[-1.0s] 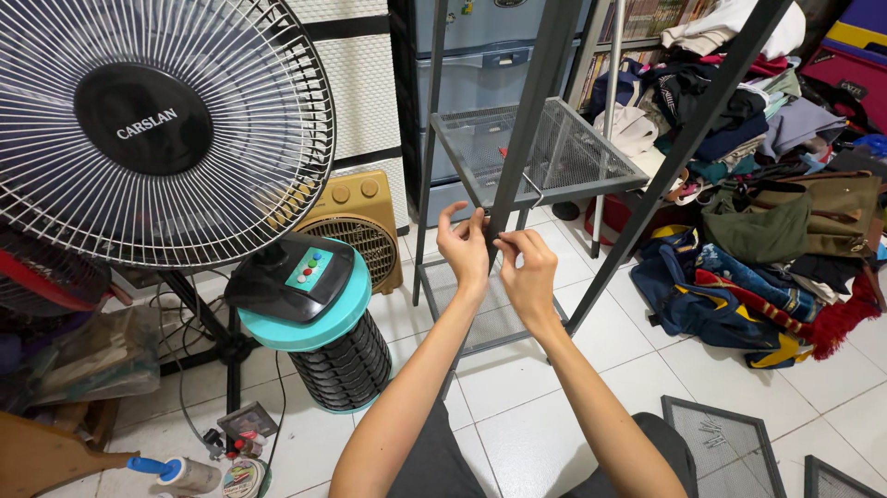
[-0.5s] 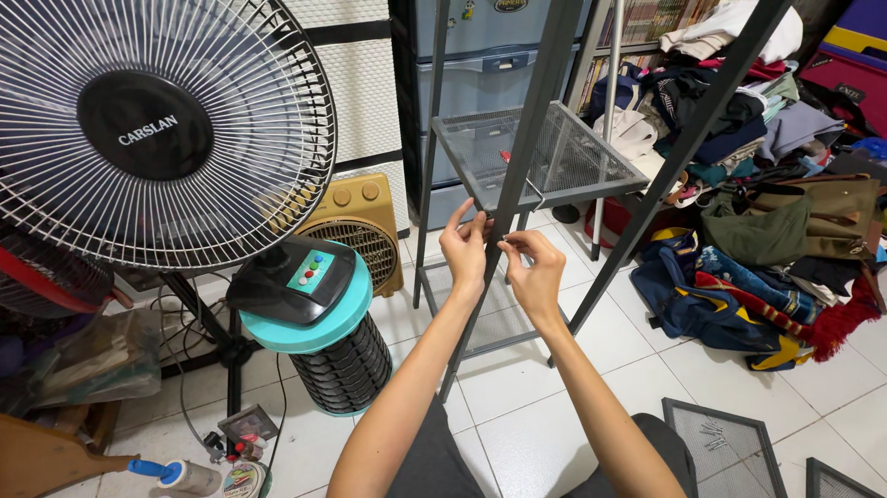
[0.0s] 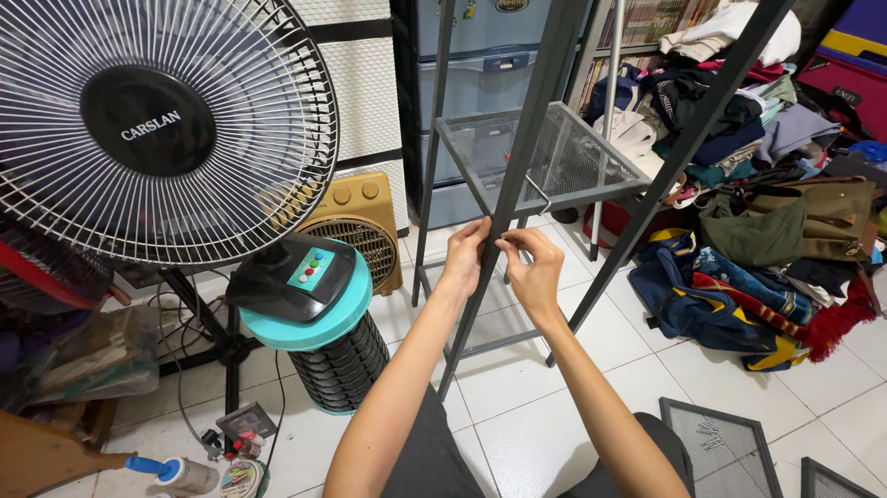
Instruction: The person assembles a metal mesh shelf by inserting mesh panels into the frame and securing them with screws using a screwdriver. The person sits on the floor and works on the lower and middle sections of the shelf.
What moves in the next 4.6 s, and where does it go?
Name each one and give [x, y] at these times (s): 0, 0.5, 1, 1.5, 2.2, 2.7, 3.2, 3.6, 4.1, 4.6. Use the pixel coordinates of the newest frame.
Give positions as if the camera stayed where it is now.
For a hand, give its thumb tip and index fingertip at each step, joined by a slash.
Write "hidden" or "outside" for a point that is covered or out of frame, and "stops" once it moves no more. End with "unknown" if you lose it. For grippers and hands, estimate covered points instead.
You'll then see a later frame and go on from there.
left hand: [486, 220]/[496, 223] [485, 225]/[496, 225] [482, 227]/[491, 226] [492, 259]/[500, 227] stops
right hand: [500, 240]/[507, 233] [501, 238]/[510, 234] [499, 239]/[505, 242] [497, 232]/[507, 250] [494, 242]/[506, 242] [496, 235]/[504, 248] stops

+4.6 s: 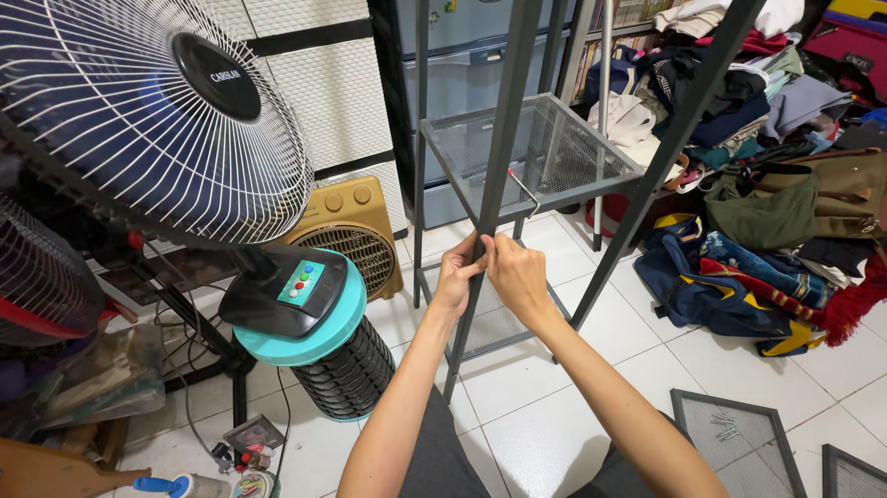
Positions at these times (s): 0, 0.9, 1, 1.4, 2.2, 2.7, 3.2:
small silver screw: hidden hidden hidden hidden [532, 293] [658, 229] [677, 214]
left hand: [487, 260]/[486, 226] [486, 293]/[483, 275] [480, 307]/[477, 291] [473, 324]/[464, 309] [473, 320]/[465, 306] [491, 345]/[463, 321] [648, 244]/[610, 204]
right hand: [485, 237]/[499, 251] [530, 300]/[532, 303] [524, 324]/[525, 319] [464, 345]/[459, 328] [536, 298]/[536, 290] [665, 238]/[666, 235] [688, 218]/[687, 214]

